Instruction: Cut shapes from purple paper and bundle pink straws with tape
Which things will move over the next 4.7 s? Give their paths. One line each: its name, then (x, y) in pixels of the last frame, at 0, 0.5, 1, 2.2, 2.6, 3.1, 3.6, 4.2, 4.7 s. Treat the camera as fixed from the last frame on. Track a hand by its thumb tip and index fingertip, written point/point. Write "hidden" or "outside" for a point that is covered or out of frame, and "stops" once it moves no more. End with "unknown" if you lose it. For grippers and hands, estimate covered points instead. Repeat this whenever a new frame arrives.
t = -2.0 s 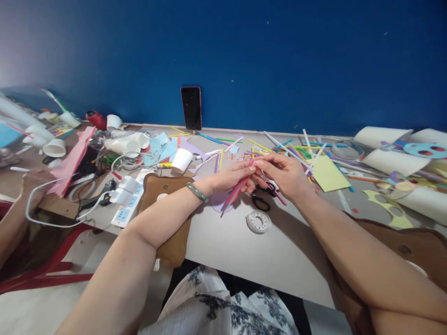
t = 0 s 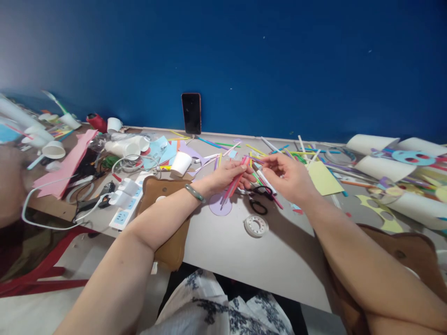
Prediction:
bundle of pink straws: (234, 182) (236, 188) (229, 179) (234, 175) stops
roll of clear tape: (256, 226) (256, 226) (255, 225) (265, 174) (266, 174) (269, 169) (267, 171) (261, 181) (265, 176)
left hand: (252, 164)/(251, 172) (257, 170)/(258, 178) (239, 160)/(243, 166) (246, 165)/(252, 170) (249, 163)/(253, 169) (250, 158)/(255, 163) (251, 162)/(258, 165) (246, 157)/(253, 162) (248, 158)/(255, 164)
right hand: (260, 173)/(255, 168) (260, 170)/(248, 164) (259, 221)/(256, 217) (262, 171)/(258, 171) (261, 170)/(258, 173) (263, 166)/(260, 167) (262, 168)/(258, 168) (254, 177)/(253, 169) (266, 161)/(265, 165)

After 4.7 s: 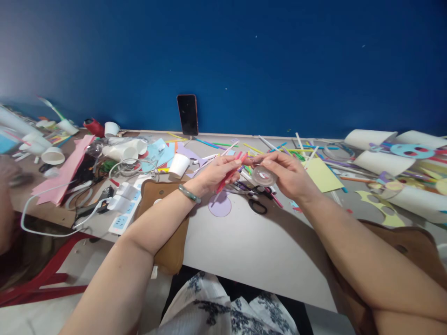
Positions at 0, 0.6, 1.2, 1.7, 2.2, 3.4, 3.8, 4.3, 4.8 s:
bundle of pink straws: (230, 174) (241, 170) (240, 169) (249, 170) (244, 174) (228, 172) (223, 166) (214, 159) (229, 174)
roll of clear tape: (263, 176) (254, 178) (254, 176) (258, 179) (257, 182) (244, 174) (238, 166) (228, 159) (242, 182)
black-handled scissors: (255, 198) (255, 198) (255, 198) (255, 198) (255, 198) (255, 198) (255, 195) (273, 157) (273, 159)
left hand: (245, 158)/(252, 163) (250, 167)/(244, 179) (246, 166)/(251, 170) (256, 172)/(258, 175) (257, 174)/(255, 183) (242, 165)/(243, 169) (234, 159)/(234, 164) (224, 151)/(225, 156) (242, 170)/(245, 175)
right hand: (263, 160)/(262, 164) (254, 167)/(255, 174) (256, 164)/(258, 169) (258, 162)/(259, 167) (256, 162)/(256, 167) (258, 164)/(263, 175) (259, 201)/(263, 197) (272, 164)/(279, 166) (252, 173)/(267, 167)

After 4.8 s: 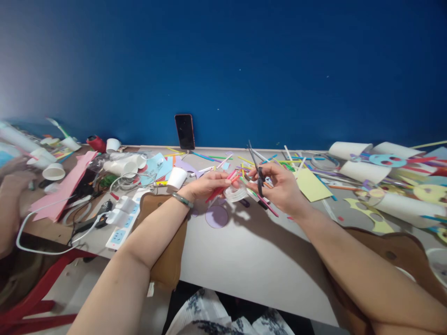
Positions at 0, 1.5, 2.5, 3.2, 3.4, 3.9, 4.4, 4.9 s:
bundle of pink straws: (223, 186) (203, 167) (208, 169) (206, 168) (208, 171) (213, 173) stops
roll of clear tape: (235, 193) (208, 163) (216, 170) (213, 167) (217, 169) (222, 173) (223, 175) (225, 177)
black-handled scissors: (258, 172) (249, 181) (245, 179) (255, 168) (258, 177) (260, 185) (262, 197) (260, 194)
left hand: (234, 181)/(238, 187) (208, 152)/(208, 154) (214, 157)/(215, 160) (212, 155)/(212, 158) (215, 157)/(215, 159) (221, 159)/(221, 163) (224, 161)/(223, 164) (225, 163)/(223, 165)
right hand: (243, 184)/(256, 179) (238, 192)/(248, 184) (239, 189)/(257, 184) (246, 177)/(263, 180) (260, 183)/(265, 184) (264, 189)/(262, 186) (266, 190)/(264, 192) (245, 181)/(246, 184)

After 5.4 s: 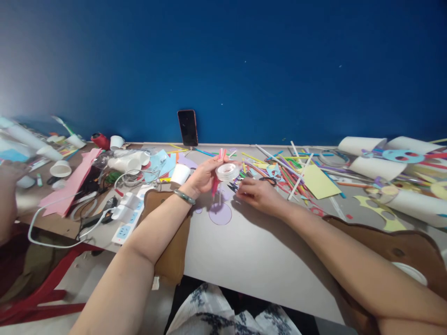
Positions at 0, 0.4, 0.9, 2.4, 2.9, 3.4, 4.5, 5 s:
bundle of pink straws: (218, 171) (218, 172) (219, 173) (218, 175) (217, 175) (223, 177) (236, 180) (241, 179)
roll of clear tape: (227, 171) (227, 173) (228, 174) (228, 174) (226, 175) (233, 177) (251, 181) (256, 184)
left hand: (227, 157)/(226, 160) (227, 157)/(227, 161) (228, 158)/(228, 162) (229, 160)/(228, 162) (228, 161)/(228, 163) (233, 164)/(234, 167) (244, 168)/(246, 171) (249, 172)/(249, 176)
right hand: (238, 193)/(239, 197) (236, 203)/(237, 208) (235, 202)/(236, 200) (295, 320)/(303, 331) (340, 330)/outside (308, 298)/(284, 281) (260, 168)/(261, 174) (267, 167)/(266, 173)

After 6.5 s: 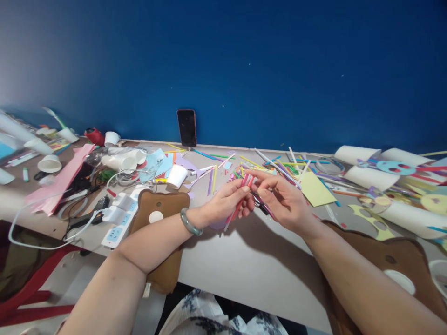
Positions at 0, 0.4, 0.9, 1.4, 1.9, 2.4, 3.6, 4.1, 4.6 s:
bundle of pink straws: (239, 198) (238, 199) (238, 199) (234, 189) (235, 187) (243, 190) (238, 185) stops
left hand: (254, 184)/(254, 193) (253, 186)/(252, 197) (254, 184)/(252, 192) (246, 178)/(245, 185) (245, 180)/(245, 188) (253, 186)/(250, 195) (248, 181)/(248, 190) (248, 180)/(255, 188) (250, 184)/(255, 189)

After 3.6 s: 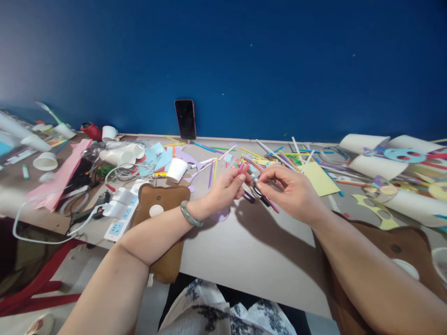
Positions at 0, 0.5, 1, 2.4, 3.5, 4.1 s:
bundle of pink straws: (240, 177) (240, 176) (242, 178) (249, 182) (248, 187) hidden
left hand: (250, 172)/(250, 182) (250, 172)/(257, 180) (251, 175)/(256, 181) (254, 183)/(250, 193) (249, 186)/(251, 192) (247, 184)/(251, 187)

